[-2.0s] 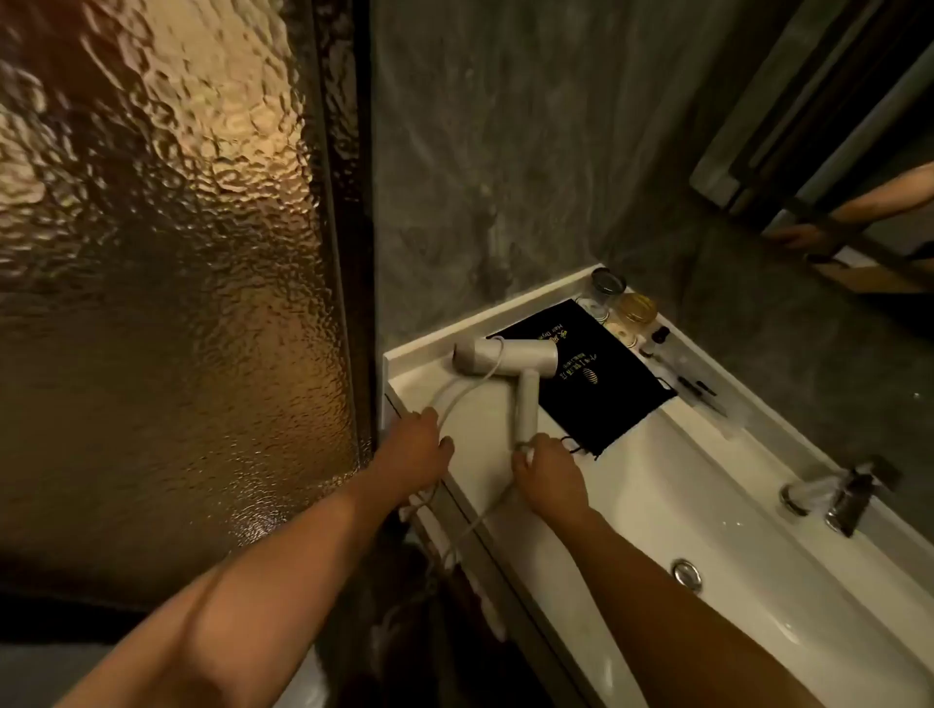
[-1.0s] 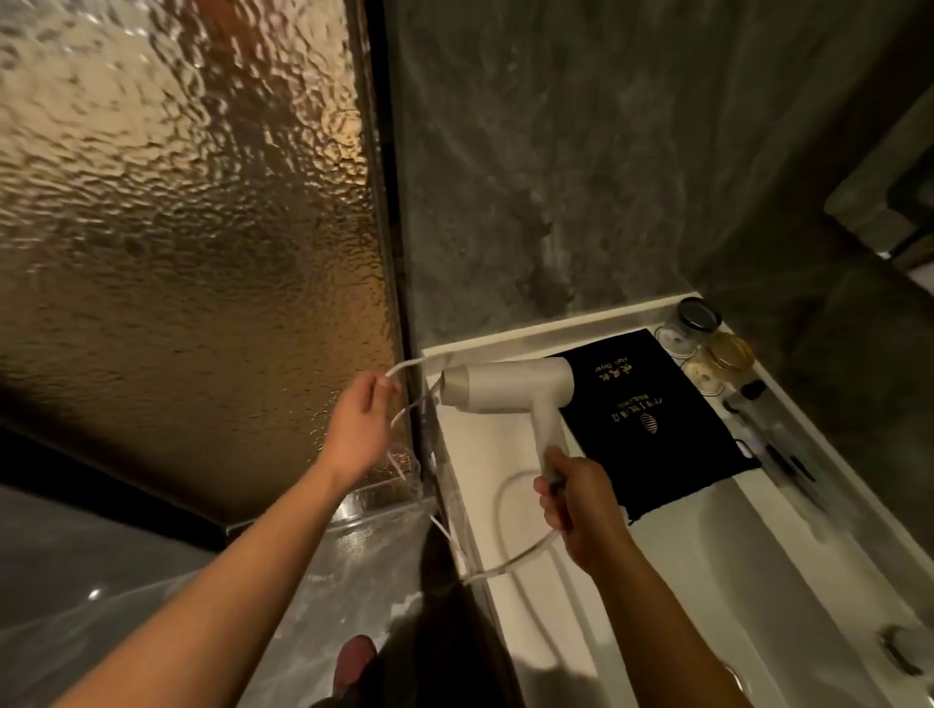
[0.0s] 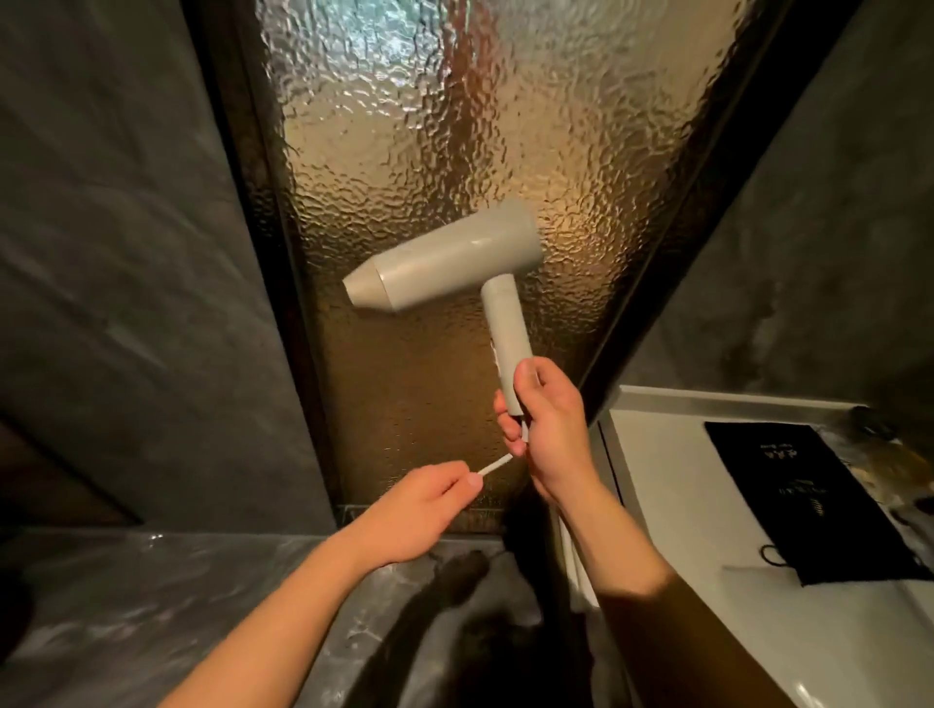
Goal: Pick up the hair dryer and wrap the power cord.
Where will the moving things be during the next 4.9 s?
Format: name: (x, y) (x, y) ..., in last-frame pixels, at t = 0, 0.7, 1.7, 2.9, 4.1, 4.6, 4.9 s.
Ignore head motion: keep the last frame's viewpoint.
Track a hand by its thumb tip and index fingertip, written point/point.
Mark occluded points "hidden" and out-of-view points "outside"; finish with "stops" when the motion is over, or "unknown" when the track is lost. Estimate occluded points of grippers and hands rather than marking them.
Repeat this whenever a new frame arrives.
white hair dryer with power cord: (479, 274) (427, 487) (553, 405) (387, 631) (500, 519) (488, 606) (432, 589)
left hand: (483, 475)/(460, 508) (449, 428)/(409, 420) (554, 550)/(562, 572) (493, 548)/(485, 545) (512, 574)/(466, 583) (539, 512)/(490, 474) (538, 484)/(507, 471)
right hand: (516, 363)/(504, 377) (530, 494)/(526, 520) (627, 475)/(610, 495) (541, 623)/(523, 640) (553, 555)/(574, 569) (572, 567)/(591, 582) (606, 600)/(583, 602)

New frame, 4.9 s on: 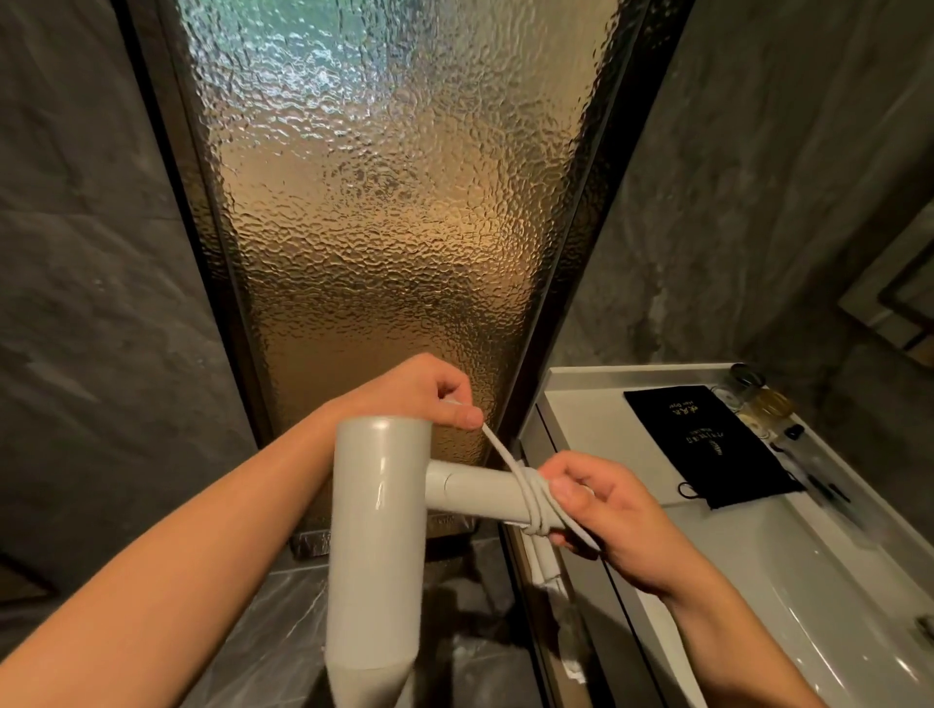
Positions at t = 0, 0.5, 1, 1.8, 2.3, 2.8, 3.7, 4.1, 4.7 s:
white hair dryer with power cord: (412, 508) (519, 356) (486, 475) (499, 358) (496, 450) (449, 530) (503, 425) (454, 522) (516, 363)
left hand: (487, 424)/(461, 421) (495, 479)/(487, 518) (503, 433)/(462, 418) (499, 451)/(493, 488) (495, 443)/(465, 441) (503, 426)/(460, 430) (502, 420)/(476, 428) (516, 415)/(474, 403) (486, 446)/(482, 479)
right hand: (546, 480)/(531, 499) (594, 419)/(579, 430) (536, 473)/(548, 479) (597, 423)/(567, 428) (539, 464)/(553, 467) (562, 478)/(552, 500) (561, 445)/(567, 452) (565, 483)/(565, 504) (630, 419)/(597, 423)

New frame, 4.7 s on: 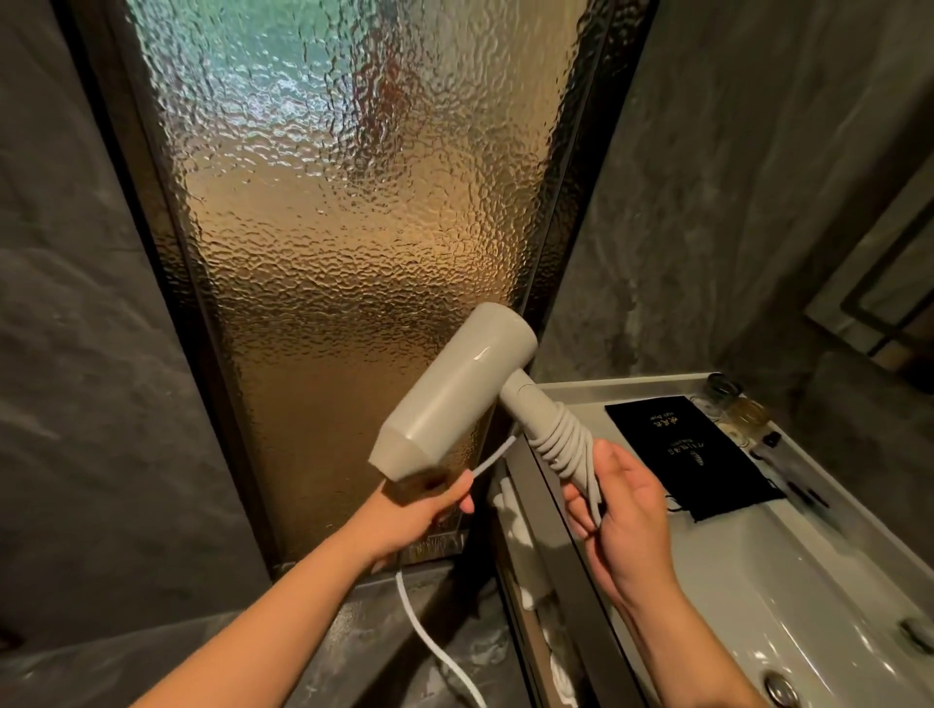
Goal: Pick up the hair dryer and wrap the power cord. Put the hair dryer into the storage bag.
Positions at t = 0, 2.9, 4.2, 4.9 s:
white hair dryer with power cord: (489, 387) (504, 372) (520, 381) (632, 401)
left hand: (462, 473)/(460, 507) (477, 451)/(474, 483) (531, 447)/(547, 445) (676, 447)/(667, 435)
right hand: (602, 442)/(571, 447) (625, 434)/(585, 430) (626, 433)/(589, 440) (691, 471)/(661, 477)

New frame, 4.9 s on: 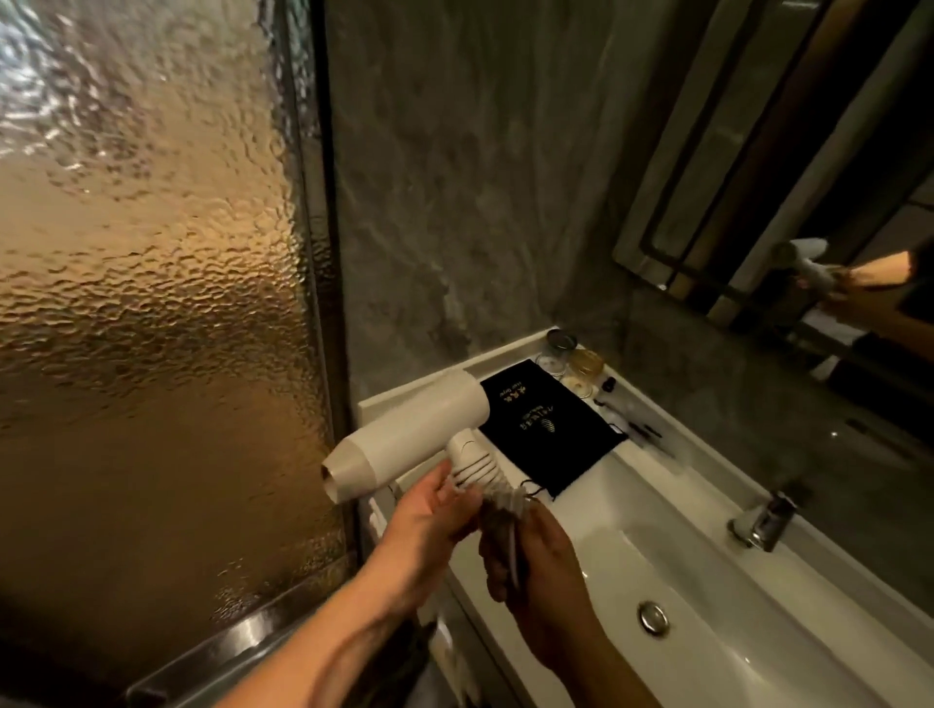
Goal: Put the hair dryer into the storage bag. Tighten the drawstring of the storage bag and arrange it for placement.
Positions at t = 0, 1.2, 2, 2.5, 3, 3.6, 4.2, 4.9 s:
white hair dryer with power cord: (438, 436) (548, 415) (673, 491) (674, 480) (644, 461) (599, 454) (561, 454) hidden
black drawstring storage bag: (543, 425) (543, 425) (526, 415) (523, 411) (535, 416) (548, 416) (538, 411) (533, 435)
left hand: (485, 497)/(485, 465) (567, 454)/(577, 444) (589, 469)/(578, 446) (574, 454)/(563, 452) (581, 438)/(577, 440) (596, 438)/(597, 439) (558, 439)/(556, 441) (520, 500)/(487, 484)
right hand: (515, 504)/(488, 516) (590, 451)/(575, 445) (676, 533)/(669, 535) (683, 521)/(673, 526) (655, 496)/(646, 500) (607, 460)/(596, 469) (621, 438)/(572, 423) (616, 466)/(612, 482)

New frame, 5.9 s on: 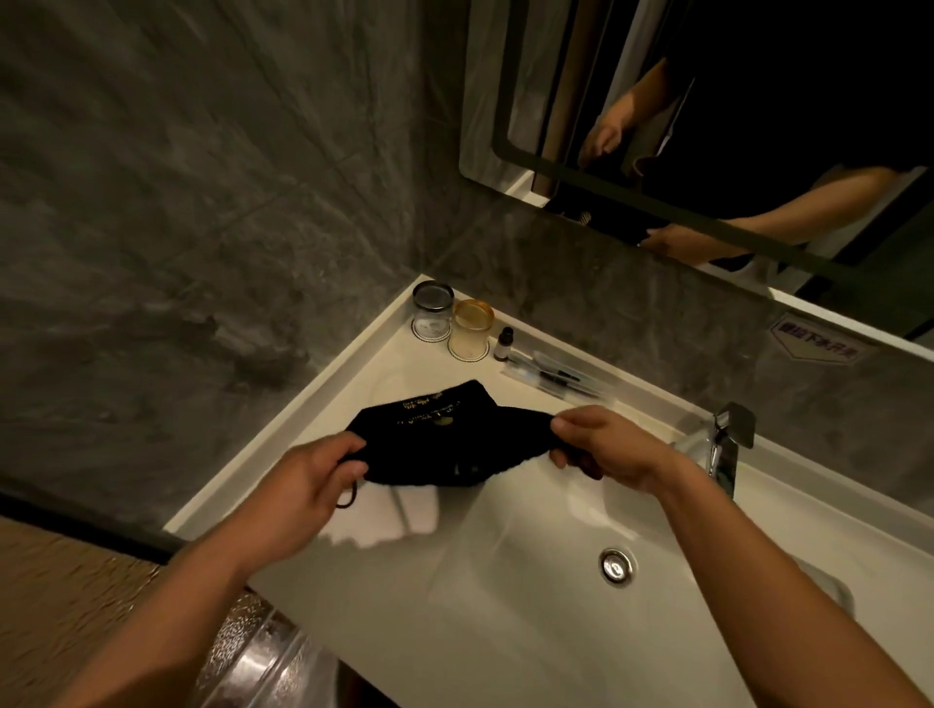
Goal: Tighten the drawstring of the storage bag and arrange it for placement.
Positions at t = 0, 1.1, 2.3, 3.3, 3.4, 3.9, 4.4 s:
black drawstring storage bag: (445, 436) (438, 418) (449, 506) (565, 587) (618, 627) outside outside
left hand: (365, 464)/(371, 464) (233, 365)/(207, 404) (413, 475)/(376, 475) (552, 529)/(530, 482) (591, 566)/(581, 507) outside outside
right hand: (551, 423)/(543, 450) (683, 358)/(661, 386) (475, 439)/(517, 465) (633, 569)/(628, 551) (695, 619)/(684, 593) outside outside

